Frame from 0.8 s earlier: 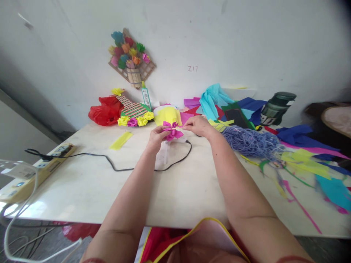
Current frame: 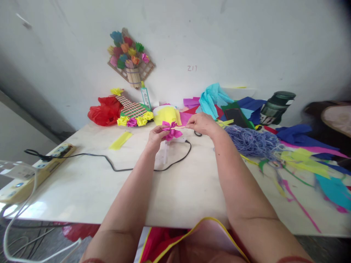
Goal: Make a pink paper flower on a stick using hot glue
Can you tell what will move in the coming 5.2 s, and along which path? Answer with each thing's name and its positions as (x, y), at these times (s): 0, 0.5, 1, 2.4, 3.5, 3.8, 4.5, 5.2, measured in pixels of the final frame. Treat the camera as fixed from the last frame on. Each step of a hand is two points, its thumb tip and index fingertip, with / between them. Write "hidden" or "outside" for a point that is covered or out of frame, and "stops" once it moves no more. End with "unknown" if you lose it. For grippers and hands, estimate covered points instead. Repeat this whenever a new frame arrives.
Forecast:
thin wooden stick: (190, 127) (192, 125) (196, 124) (198, 122) (198, 122) (198, 122) (197, 117) (190, 115)
right hand: (187, 126)/(188, 128) (188, 125)/(189, 128) (186, 124)/(188, 124) (188, 124)/(188, 122) (188, 122)/(188, 120) (188, 122)/(187, 120) (191, 115)/(190, 117) (182, 119)/(187, 124)

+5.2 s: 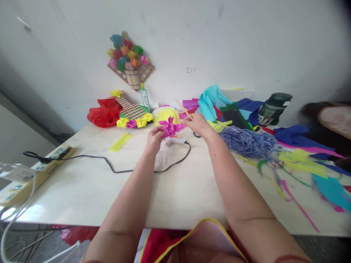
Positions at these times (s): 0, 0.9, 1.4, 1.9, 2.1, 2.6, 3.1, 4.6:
pink paper flower: (171, 128) (174, 131) (174, 134) (173, 136) stops
thin wooden stick: (189, 116) (187, 119) (185, 121) (185, 123) (185, 124) (186, 123) (185, 126) (181, 126)
left hand: (166, 132)/(165, 127) (162, 124)/(164, 127) (164, 127)/(161, 133) (157, 124)/(158, 131) (160, 124)/(160, 129) (160, 124)/(160, 129) (168, 133)/(169, 128) (170, 134)/(167, 126)
right hand: (181, 121)/(186, 125) (181, 127)/(186, 127) (181, 130)/(184, 129) (180, 132)/(182, 131) (180, 132)/(183, 131) (181, 131)/(183, 130) (179, 132)/(180, 132) (179, 126)/(183, 129)

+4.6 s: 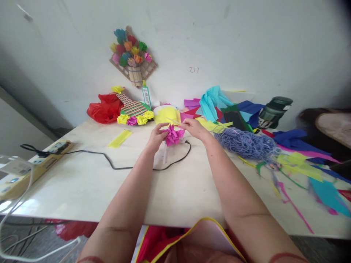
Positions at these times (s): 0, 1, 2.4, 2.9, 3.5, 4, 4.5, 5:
pink paper flower: (173, 135) (169, 135) (170, 144) stops
left hand: (171, 133)/(169, 125) (163, 133)/(164, 127) (164, 123)/(167, 132) (161, 121)/(163, 129) (160, 121)/(162, 127) (156, 123)/(158, 126) (155, 120)/(158, 128) (160, 124)/(161, 130)
right hand: (180, 125)/(184, 128) (180, 124)/(182, 129) (179, 126)/(182, 131) (176, 129)/(179, 133) (177, 129)/(179, 133) (177, 129)/(180, 133) (177, 128)/(182, 133) (175, 129)/(177, 132)

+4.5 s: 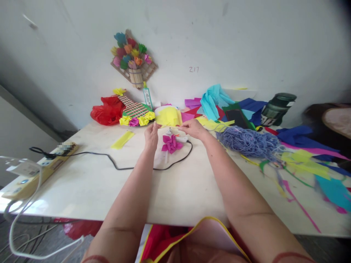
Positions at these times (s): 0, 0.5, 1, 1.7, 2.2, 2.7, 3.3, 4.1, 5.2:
left hand: (156, 121)/(159, 128) (161, 125)/(162, 131) (162, 124)/(161, 128) (162, 122)/(163, 125) (163, 123)/(162, 128) stops
right hand: (178, 128)/(183, 133) (177, 129)/(178, 132) (179, 125)/(179, 126) (176, 127)/(179, 131) (176, 127)/(178, 129) (176, 127)/(177, 127) (178, 125)/(178, 125) (172, 127)/(174, 130) (175, 127)/(175, 128)

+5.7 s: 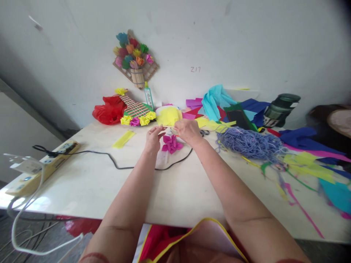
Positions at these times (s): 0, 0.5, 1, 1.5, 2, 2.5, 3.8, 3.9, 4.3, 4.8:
pink paper flower: (172, 144) (172, 144) (172, 144) (172, 144) (172, 144) (172, 144) (172, 144) (172, 144) (180, 149) (179, 141)
thin wooden stick: (188, 128) (188, 126) (188, 124) (189, 122) (198, 111) (191, 129) stops
left hand: (163, 125)/(162, 129) (160, 127)/(162, 129) (162, 122)/(163, 128) (158, 122)/(158, 129) (155, 123)/(155, 130) (153, 135)/(153, 132) (171, 145)/(174, 144) (171, 147)/(174, 145) (172, 144)/(174, 143) (170, 138)/(172, 138)

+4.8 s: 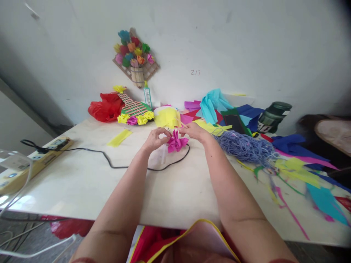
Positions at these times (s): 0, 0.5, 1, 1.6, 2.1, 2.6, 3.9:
left hand: (168, 139)/(169, 138) (169, 139)/(169, 138) (170, 139)/(170, 138) (170, 139)/(170, 138) (172, 138)/(170, 136) (175, 136)/(170, 134) (175, 135)/(170, 132)

